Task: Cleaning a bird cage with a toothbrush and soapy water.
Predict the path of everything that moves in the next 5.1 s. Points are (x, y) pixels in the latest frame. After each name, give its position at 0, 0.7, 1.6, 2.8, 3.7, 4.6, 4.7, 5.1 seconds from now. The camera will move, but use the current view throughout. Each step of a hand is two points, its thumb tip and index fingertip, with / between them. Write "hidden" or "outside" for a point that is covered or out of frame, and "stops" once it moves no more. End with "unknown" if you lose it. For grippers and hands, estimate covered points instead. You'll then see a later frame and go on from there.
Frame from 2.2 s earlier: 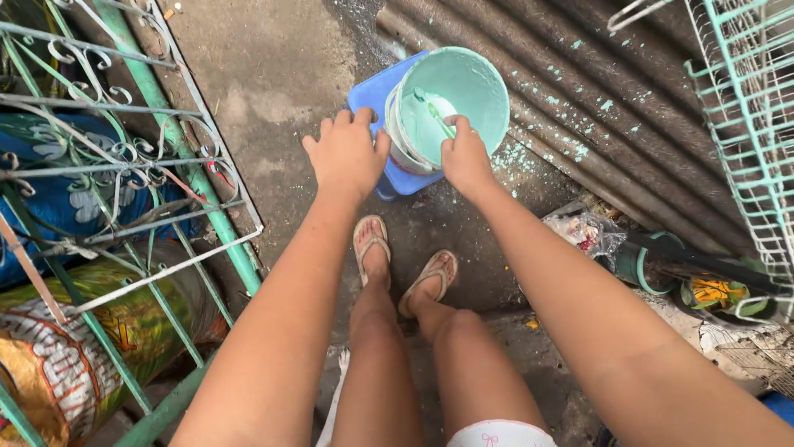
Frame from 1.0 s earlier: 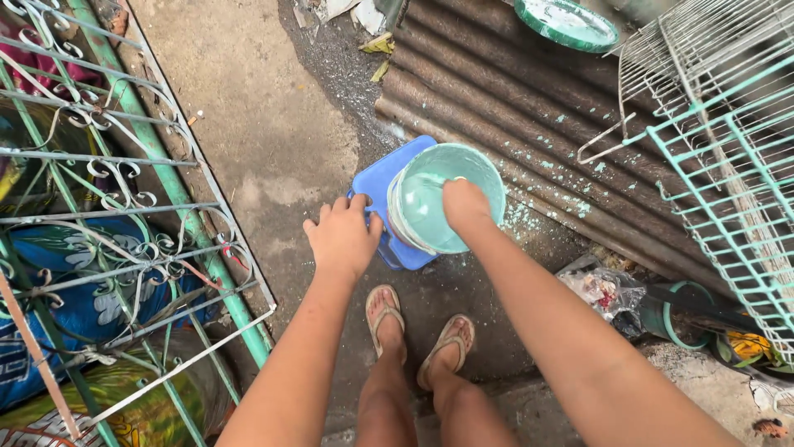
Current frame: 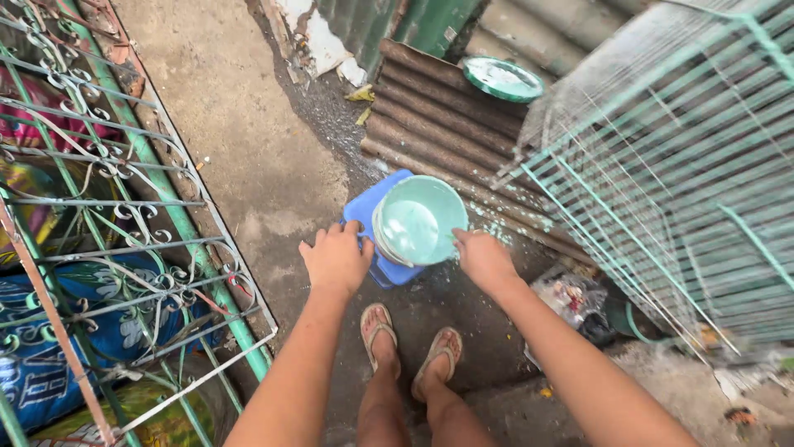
green and white toothbrush: (457, 242) (493, 286) (510, 304) outside outside outside outside outside
wire bird cage: (676, 199) (676, 199) (676, 199) (676, 199) outside outside outside outside
left hand: (367, 243)/(355, 230) (419, 316)/(402, 296) (467, 313)/(447, 290) outside outside outside outside outside
right hand: (456, 246)/(453, 236) (512, 296)/(509, 281) (531, 311)/(515, 305) outside outside outside outside outside

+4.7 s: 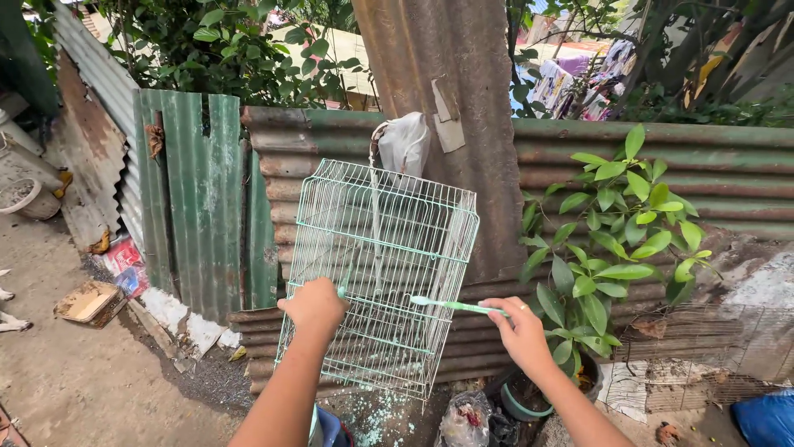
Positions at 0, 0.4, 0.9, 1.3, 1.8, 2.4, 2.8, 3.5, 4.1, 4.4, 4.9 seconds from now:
green and white toothbrush: (459, 305) (445, 300) (436, 296) (427, 288) (441, 307) (433, 301) (424, 278) stops
left hand: (341, 307)/(328, 299) (342, 309)/(329, 300) (339, 308)/(330, 299) (343, 308)/(331, 297) (345, 310)/(330, 299) (344, 310)/(331, 301) (340, 309)/(331, 298) (336, 306)/(331, 297) (335, 304)/(333, 295) (355, 296)/(345, 280) (363, 285)/(364, 267)
right hand: (490, 312)/(484, 303) (480, 306)/(475, 294) (468, 303)/(462, 293) (463, 292)/(458, 281) (473, 310)/(466, 301) (470, 296)/(462, 288) (461, 267)/(451, 264) (447, 270)/(441, 267) (455, 275)/(447, 271) stops

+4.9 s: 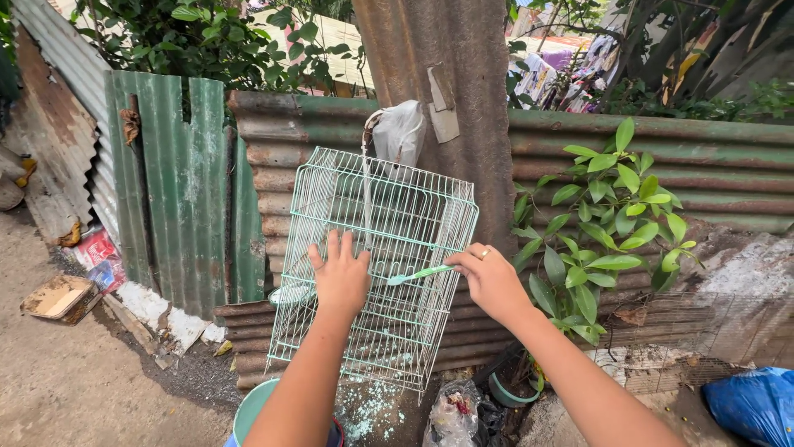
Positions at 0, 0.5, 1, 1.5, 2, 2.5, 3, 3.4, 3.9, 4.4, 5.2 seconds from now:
green and white toothbrush: (424, 273) (417, 291) (404, 298) (428, 302) (437, 317) (439, 314) (446, 311) (446, 313) (456, 319) (454, 317) (491, 327)
right hand: (461, 269)/(451, 263) (454, 293)/(447, 285) (438, 298)/(432, 291) (466, 305)/(460, 296) (469, 322)/(464, 314) (474, 320)/(468, 311) (482, 320)/(476, 310) (482, 319)/(476, 311) (491, 327)/(485, 317) (486, 322)/(479, 314) (526, 338)/(520, 328)

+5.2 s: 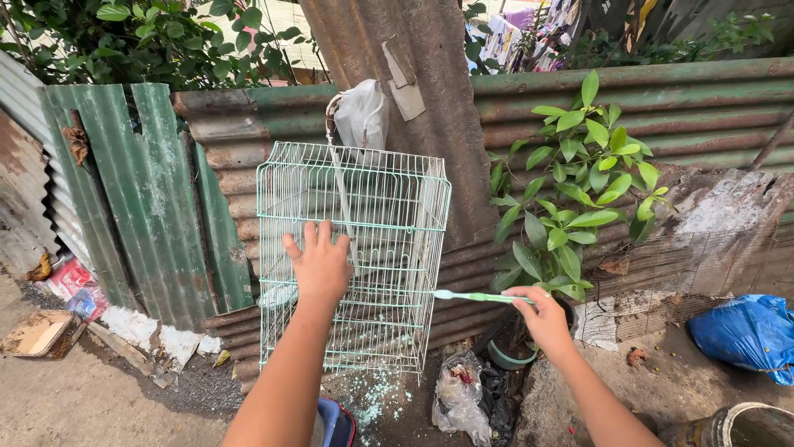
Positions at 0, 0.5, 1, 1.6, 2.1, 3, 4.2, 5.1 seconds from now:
green and white toothbrush: (480, 297) (464, 296) (468, 294) (458, 295) (435, 295) (396, 279) (398, 281) (383, 268)
left hand: (344, 269)/(342, 247) (346, 270)/(342, 249) (346, 272)/(341, 252) (349, 271)/(340, 246) (348, 272)/(337, 248) (338, 277)/(329, 254) (324, 276)/(307, 274) (327, 284)/(309, 281)
right hand: (515, 302)/(508, 293) (498, 302)/(492, 294) (499, 299)/(491, 294) (488, 301)/(482, 295) (469, 299)/(463, 292) (434, 284)/(426, 275) (433, 281)/(426, 273) (422, 260)/(412, 255)

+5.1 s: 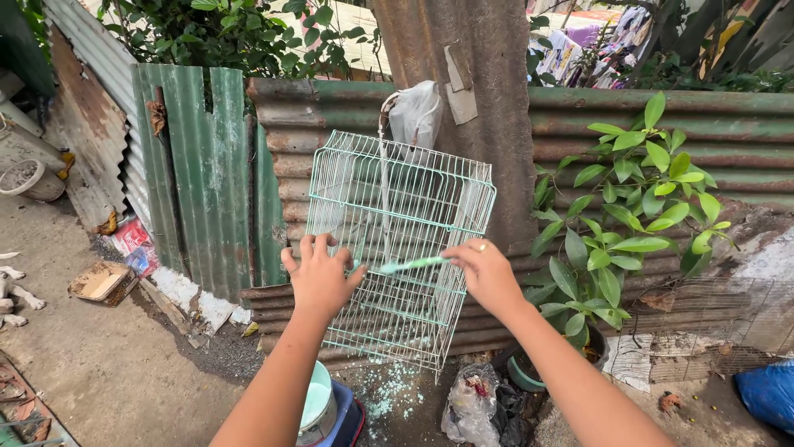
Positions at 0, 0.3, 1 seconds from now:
green and white toothbrush: (418, 263) (436, 260) (444, 259)
right hand: (457, 261)/(447, 254) (476, 261)/(462, 254) (488, 260)/(472, 251)

